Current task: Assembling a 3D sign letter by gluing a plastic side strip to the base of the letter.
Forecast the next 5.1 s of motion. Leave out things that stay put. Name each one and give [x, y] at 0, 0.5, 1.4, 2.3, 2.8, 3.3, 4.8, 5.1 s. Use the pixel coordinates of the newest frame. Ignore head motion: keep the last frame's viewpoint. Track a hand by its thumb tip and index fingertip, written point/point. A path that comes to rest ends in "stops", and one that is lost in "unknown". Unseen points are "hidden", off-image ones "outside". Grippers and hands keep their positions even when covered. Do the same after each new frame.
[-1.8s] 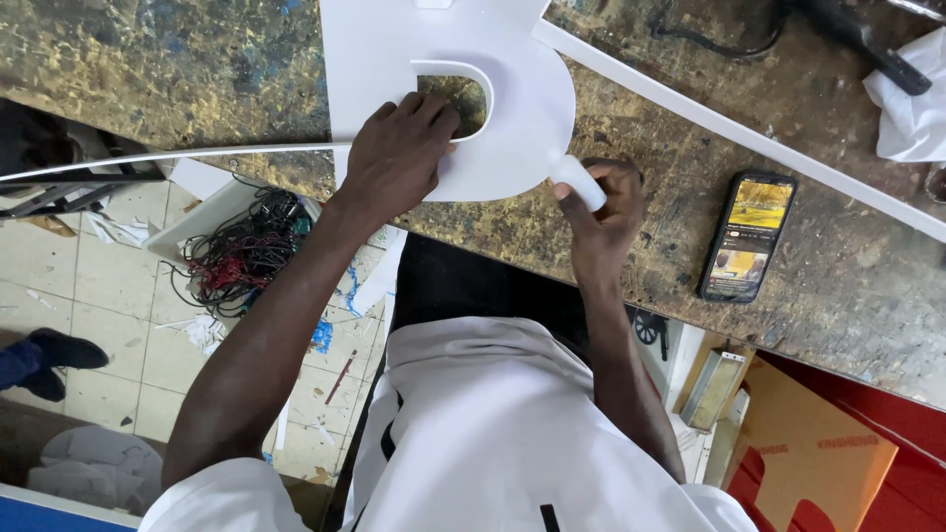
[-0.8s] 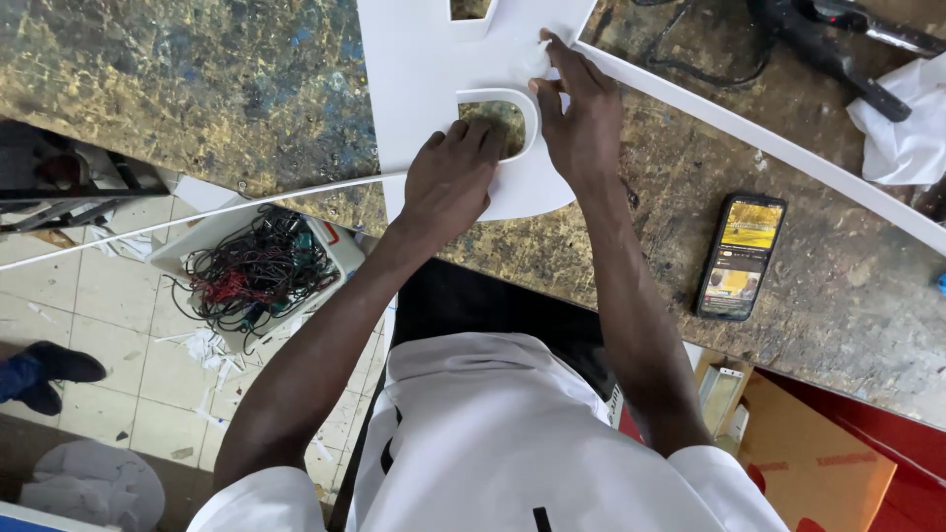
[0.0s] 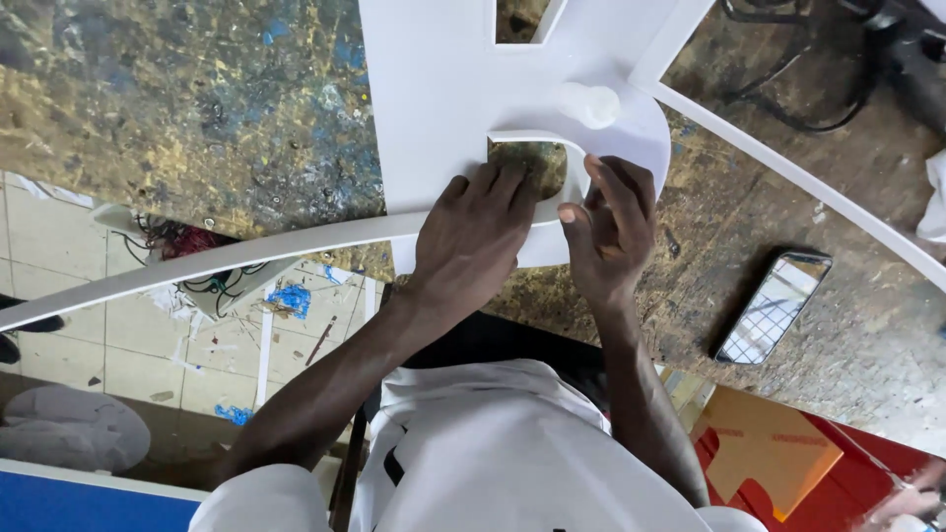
small white glue bottle: [590, 105] [590, 105] [590, 105] [615, 294] [574, 296] [564, 298] [582, 287] [674, 280]
long white plastic side strip: [333, 233] [335, 230] [313, 228] [305, 230] [301, 225] [302, 226] [308, 235] [310, 231]
left hand: [494, 225]/[523, 193] [465, 221]/[492, 199] [471, 236]/[499, 184] [475, 212]/[488, 203] [476, 207]/[485, 204] [475, 209]/[485, 205] [481, 212]/[487, 204] [486, 213]/[490, 202]
right hand: [567, 202]/[589, 156] [568, 209]/[599, 166] [613, 153]/[645, 104] [591, 296]/[614, 276] [552, 292]/[575, 284] [545, 295]/[567, 294] [568, 288]/[593, 290] [655, 285]/[686, 279]

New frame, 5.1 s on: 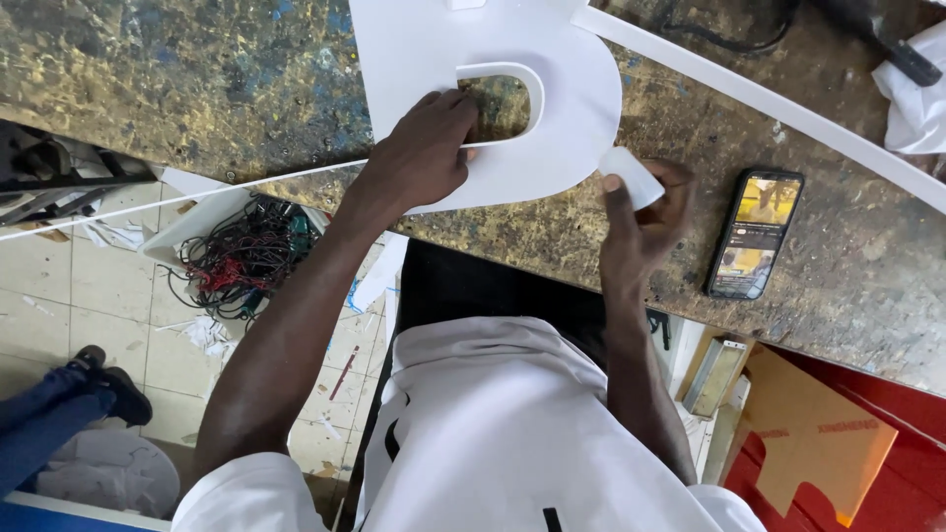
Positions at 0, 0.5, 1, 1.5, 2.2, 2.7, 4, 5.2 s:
small white glue bottle: [631, 177] [559, 54] stops
white plastic letter R base: [488, 46] [481, 43] [476, 42] [476, 43] [481, 52] [478, 46] [482, 38] [473, 31]
long white plastic side strip: [310, 171] [300, 173] [315, 169] [325, 166] [336, 159] [328, 157] [300, 176] [305, 177]
left hand: [464, 155]/[465, 141] [462, 155]/[465, 139] [473, 148]/[477, 129] [461, 178]/[477, 123] [453, 163]/[478, 110] [456, 155]/[477, 123] [478, 144]/[475, 120] [456, 154]/[463, 153]
right hand: [609, 175]/[638, 169] [549, 66]/[567, 31] [514, 125]/[550, 73] [513, 136]/[548, 70] [505, 149]/[548, 85] [504, 143]/[547, 80] [501, 137]/[539, 72] [469, 53]/[454, 39]

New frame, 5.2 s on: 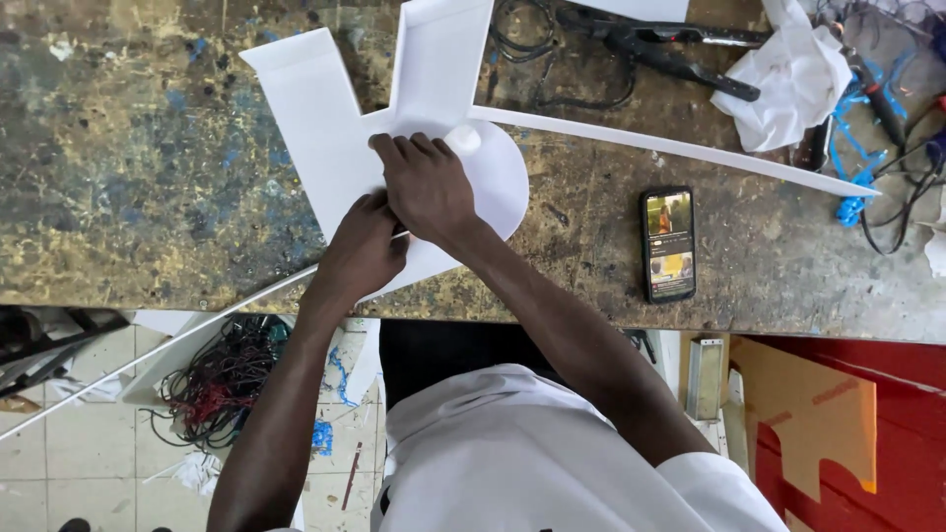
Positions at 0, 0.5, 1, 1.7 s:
long white plastic side strip: [273, 287] [266, 296] [244, 305] [242, 309]
left hand: [402, 237]/[409, 234] [418, 235]/[425, 217] [411, 223]/[419, 225] [413, 228]/[413, 218]
right hand: [392, 158]/[377, 150] [395, 155]/[383, 151] [395, 160]/[381, 148] [443, 178]/[422, 168]

